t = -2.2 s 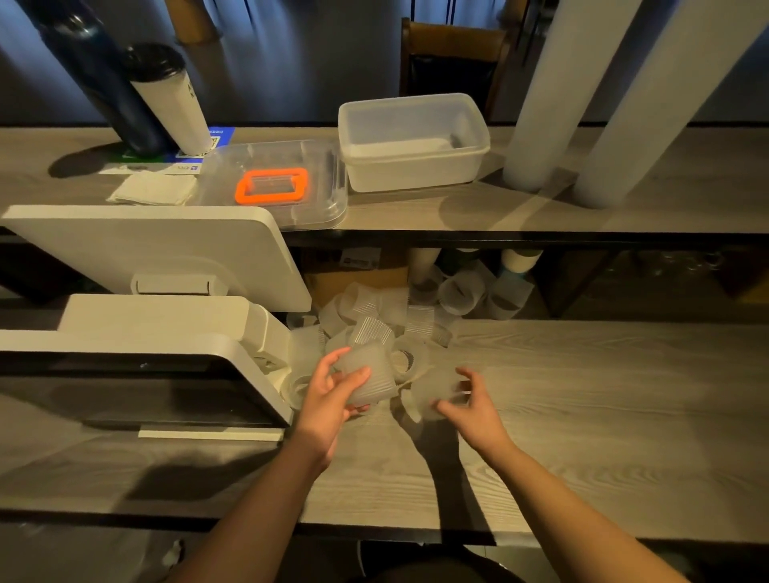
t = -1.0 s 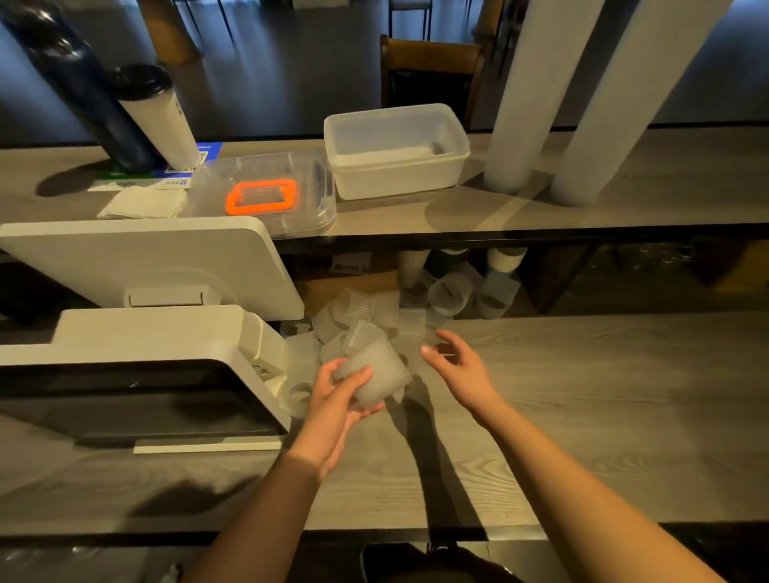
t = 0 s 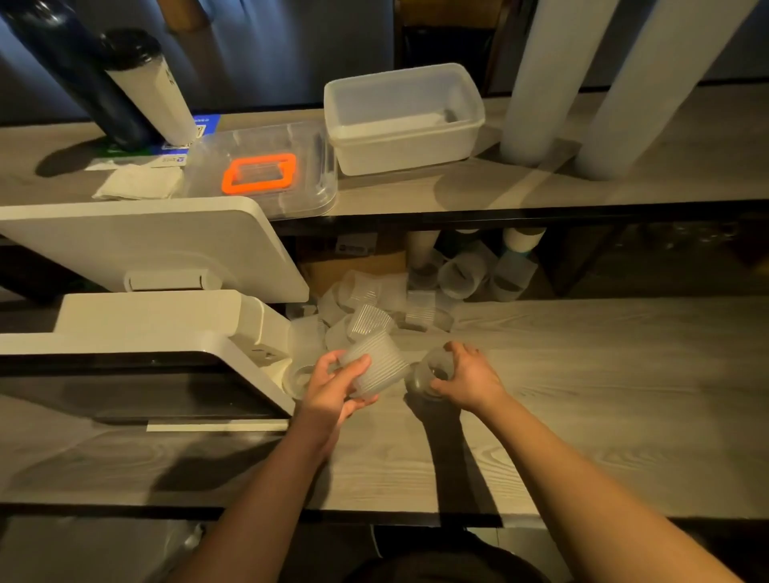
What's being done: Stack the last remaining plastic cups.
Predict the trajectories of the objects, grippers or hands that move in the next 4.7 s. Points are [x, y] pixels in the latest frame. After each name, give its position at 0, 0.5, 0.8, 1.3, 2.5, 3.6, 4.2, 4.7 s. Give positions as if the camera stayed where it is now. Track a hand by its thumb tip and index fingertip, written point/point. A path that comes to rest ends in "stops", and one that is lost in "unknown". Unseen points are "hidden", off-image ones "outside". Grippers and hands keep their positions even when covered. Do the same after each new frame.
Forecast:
stack of translucent ribbed plastic cups: [374, 363] [400, 351] [401, 348] [394, 351] [386, 354] [342, 350] [348, 345] [405, 344]
translucent ribbed plastic cup: [439, 364] [470, 327] [450, 337] hidden hidden hidden hidden hidden
translucent ribbed plastic cup: [422, 381] [422, 381] [422, 381] [422, 381] [430, 332] hidden hidden hidden
translucent ribbed plastic cup: [370, 323] [370, 323] [370, 323] [370, 323] [370, 323] [371, 323] [398, 327] [450, 307]
left hand: [367, 362]/[354, 351] [393, 353]/[383, 331] [397, 350]/[387, 326] [385, 353]/[376, 331] [384, 372]/[367, 339] [347, 355]/[321, 347] [354, 350]/[332, 342] [404, 366]/[393, 336]
right hand: [432, 382]/[445, 343] [480, 326]/[473, 308] [452, 337]/[450, 300] [436, 331]/[431, 307] [434, 332]/[433, 315] [365, 308]/[391, 312] [403, 331]/[410, 326] [458, 317]/[453, 296]

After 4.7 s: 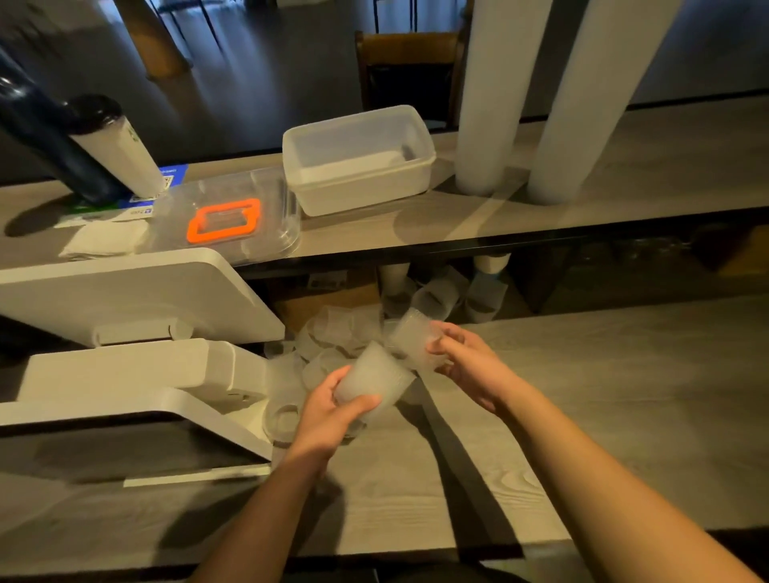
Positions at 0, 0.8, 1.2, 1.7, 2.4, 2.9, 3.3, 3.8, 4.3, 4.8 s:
stack of translucent ribbed plastic cups: [375, 379] [390, 388] [373, 365] [373, 349] [389, 361] [395, 374] [393, 375] [406, 363] [415, 345] [414, 350]
translucent ribbed plastic cup: [435, 299] [435, 299] [435, 299] [429, 307] [444, 308] [425, 332] hidden hidden hidden hidden
translucent ribbed plastic cup: [484, 297] [484, 297] [484, 297] [484, 297] [484, 297] [484, 297] [484, 297] [484, 297] [500, 296] [468, 348]
left hand: [375, 401]/[363, 371] [405, 398]/[381, 364] [380, 368]/[368, 355] [383, 350]/[366, 341] [398, 367]/[379, 344] [410, 390]/[386, 353] [407, 385]/[383, 351] [414, 373]/[393, 345] [422, 357]/[400, 330] [426, 363]/[399, 337]
right hand: [425, 347]/[420, 326] [408, 350]/[397, 344] [454, 326]/[456, 291] [441, 319]/[434, 304] [452, 305]/[457, 296] [433, 328]/[427, 311] [414, 342]/[403, 340] [476, 312]/[496, 306] [486, 300]/[520, 300] [474, 331]/[497, 331]

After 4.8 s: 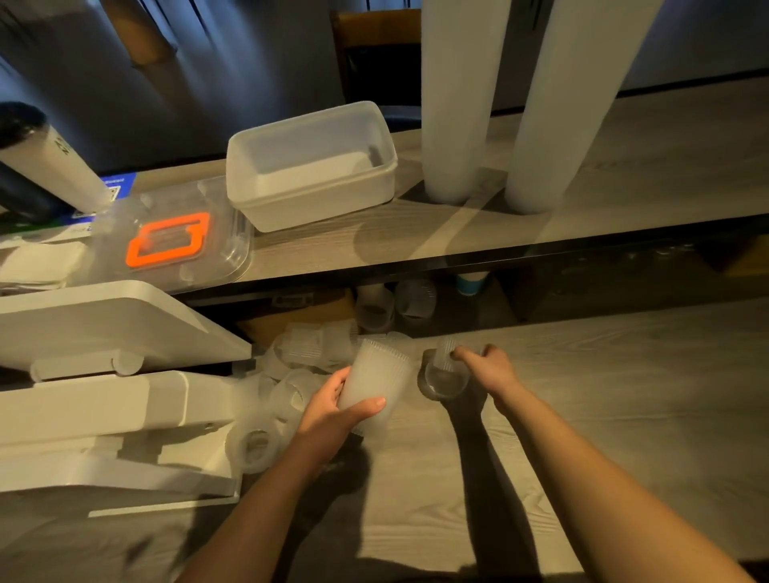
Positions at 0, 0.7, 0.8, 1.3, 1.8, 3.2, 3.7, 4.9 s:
stack of translucent ribbed plastic cups: [377, 382] [371, 410] [367, 414] [361, 426] [355, 415] [377, 420] [339, 408] [327, 403]
translucent ribbed plastic cup: [447, 367] [428, 353] [421, 364] hidden hidden hidden hidden hidden
translucent ribbed plastic cup: hidden hidden hidden hidden [396, 359] [396, 359] [396, 359] [417, 373]
left hand: [386, 402]/[364, 364] [383, 436]/[358, 384] [379, 438]/[355, 387] [377, 452]/[350, 396] [361, 439]/[336, 395] [388, 460]/[361, 398] [351, 434]/[320, 397] [337, 430]/[314, 389]
right hand: [452, 350]/[479, 346] [431, 344]/[441, 323] [420, 352]/[426, 332] [377, 388]/[381, 364] [424, 381]/[463, 356] [405, 390]/[395, 367] [420, 344]/[427, 351] [420, 357]/[442, 359]

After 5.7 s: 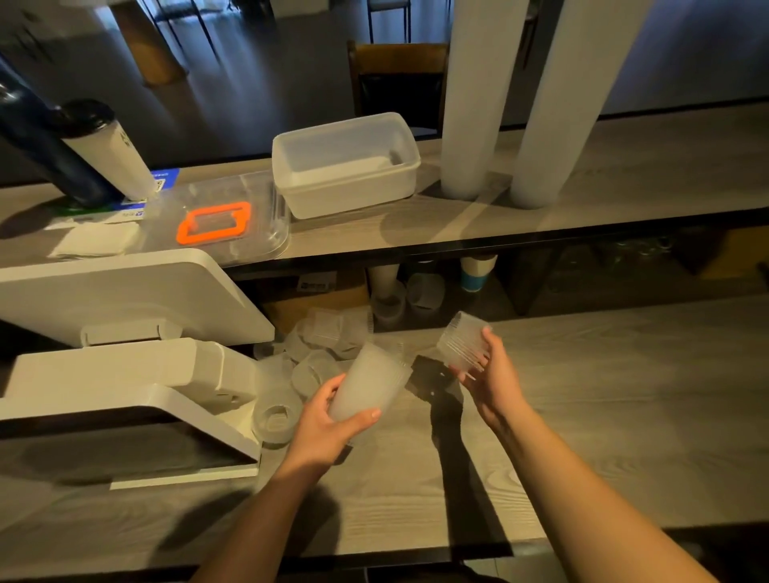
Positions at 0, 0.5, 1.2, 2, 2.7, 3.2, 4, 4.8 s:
stack of translucent ribbed plastic cups: [370, 385] [381, 396] [352, 371] [328, 370] [360, 372] [387, 383] [373, 375] [368, 349]
translucent ribbed plastic cup: [464, 341] [417, 349] hidden hidden hidden hidden hidden hidden
translucent ribbed plastic cup: [388, 346] [388, 346] [388, 346] [383, 348] [438, 333] [427, 343] hidden hidden
left hand: [377, 408]/[352, 374] [391, 424]/[367, 377] [366, 388]/[332, 363] [341, 386]/[311, 366] [372, 401]/[346, 369] [397, 418]/[371, 366] [396, 381]/[363, 358] [383, 353]/[355, 332]
right hand: [479, 333]/[464, 335] [421, 337]/[422, 323] [410, 324]/[404, 329] [384, 364]/[395, 337] [451, 327]/[444, 331] [435, 330]/[431, 322] [420, 318]/[409, 323] [419, 313]/[429, 323]

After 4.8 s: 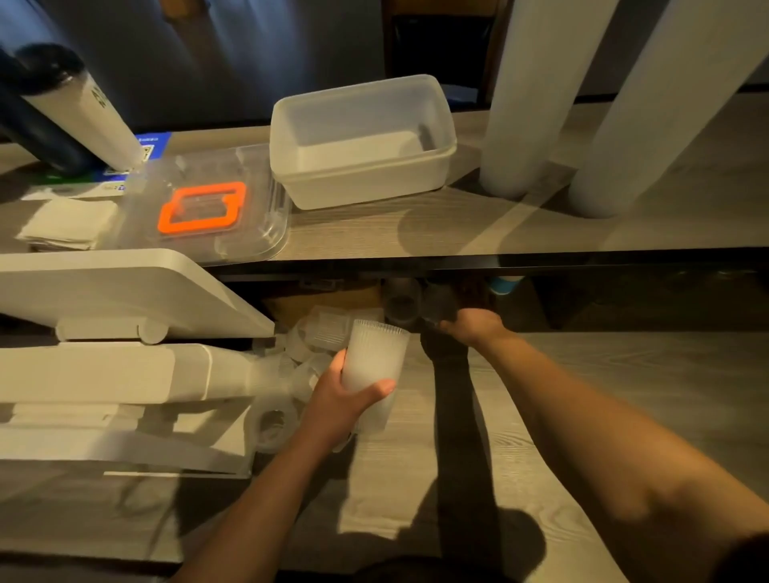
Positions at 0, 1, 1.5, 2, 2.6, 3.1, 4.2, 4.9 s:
stack of translucent ribbed plastic cups: [374, 369] [363, 408] [377, 430] [371, 431] [353, 402] [346, 409] [392, 418] [350, 385]
translucent ribbed plastic cup: [441, 303] [449, 358] [430, 373] hidden hidden hidden hidden hidden
translucent ribbed plastic cup: hidden [430, 405] [430, 405] [431, 388] [431, 373] [426, 378] hidden hidden
left hand: [391, 379]/[361, 346] [380, 430]/[353, 390] [397, 475]/[362, 403] [391, 468]/[361, 404] [368, 430]/[336, 389] [363, 442]/[329, 389] [413, 459]/[384, 394] [371, 412]/[335, 374]
right hand: [438, 321]/[449, 333] [449, 359]/[464, 331] [442, 358]/[430, 342] [383, 390]/[380, 370] [419, 385]/[450, 337] [423, 385]/[443, 352] [412, 379]/[412, 353] [401, 332]/[426, 311]

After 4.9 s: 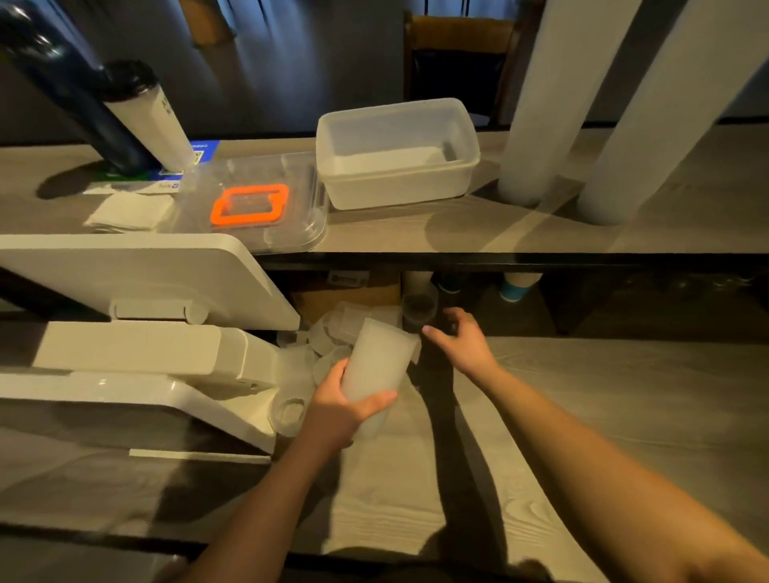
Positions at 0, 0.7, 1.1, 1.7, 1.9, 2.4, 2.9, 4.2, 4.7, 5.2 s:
stack of translucent ribbed plastic cups: [377, 369] [366, 356] [378, 363] [401, 391] [405, 398] [390, 397] [363, 396] [378, 397] [386, 402] [400, 414]
translucent ribbed plastic cup: [418, 304] [419, 307] [448, 354] [468, 340] [448, 352] hidden hidden hidden hidden hidden
translucent ribbed plastic cup: hidden hidden hidden [404, 445] [404, 445] [404, 445] [400, 443] [488, 367] [494, 367] [439, 379]
left hand: [397, 391]/[362, 360] [382, 374]/[357, 349] [394, 386]/[365, 353] [416, 423]/[386, 373] [418, 433]/[391, 376] [406, 432]/[380, 377] [377, 419]/[349, 386] [390, 427]/[367, 381] [399, 439]/[372, 384] [414, 457]/[388, 390]
right hand: [422, 327]/[444, 310] [409, 291]/[423, 307] [440, 335]/[464, 337] [472, 343]/[470, 330] [448, 357]/[456, 322] [421, 352]/[411, 343] [394, 436]/[416, 386] [506, 349]/[510, 348] [509, 343]/[506, 337] [439, 356]/[452, 326]

